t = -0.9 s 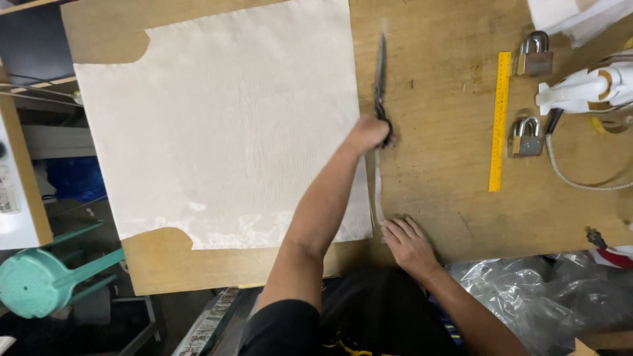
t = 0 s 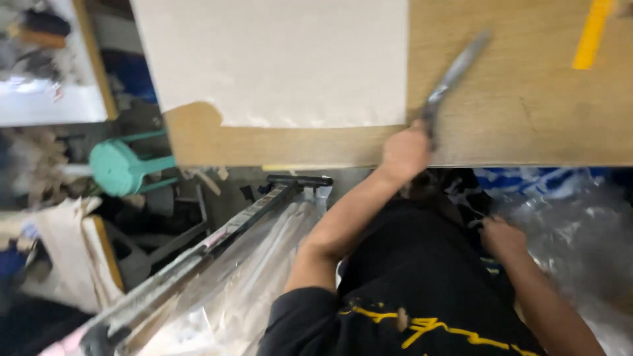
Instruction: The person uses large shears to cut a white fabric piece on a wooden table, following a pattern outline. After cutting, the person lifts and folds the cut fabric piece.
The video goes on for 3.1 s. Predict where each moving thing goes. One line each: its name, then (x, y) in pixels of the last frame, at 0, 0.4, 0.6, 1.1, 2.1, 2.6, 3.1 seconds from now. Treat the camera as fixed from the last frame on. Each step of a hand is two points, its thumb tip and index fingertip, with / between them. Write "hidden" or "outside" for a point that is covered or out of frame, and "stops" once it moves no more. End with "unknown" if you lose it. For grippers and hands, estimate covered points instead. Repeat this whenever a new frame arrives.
large metal shears: (442, 91) (497, 70) stops
white cut fabric panel: (277, 57) (277, 57) (277, 57) (277, 57) (357, 65) outside (334, 86)
left hand: (428, 142)/(421, 137) (462, 124)/(452, 117) (351, 150)/(347, 139) (256, 185)/(279, 197) outside outside (155, 103)/(167, 103)
right hand: (482, 241)/(485, 239) (462, 212)/(462, 208) (427, 166)/(429, 158) (377, 130)/(396, 97) outside unknown

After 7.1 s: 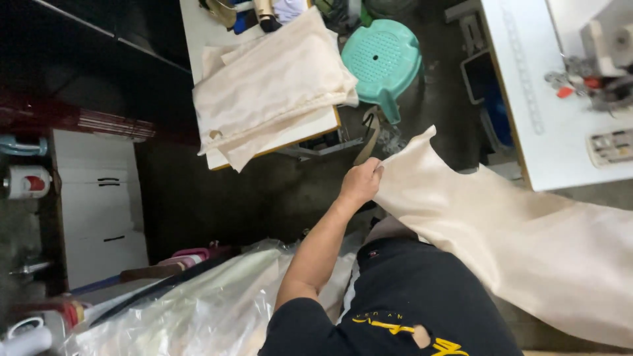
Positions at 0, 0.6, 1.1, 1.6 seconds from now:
white cut fabric panel: (519, 237) (359, 90) (249, 53) (262, 81)
left hand: (381, 166)/(380, 164) (234, 98)/(236, 99) (136, 104)/(138, 111) (164, 124)/(164, 132)

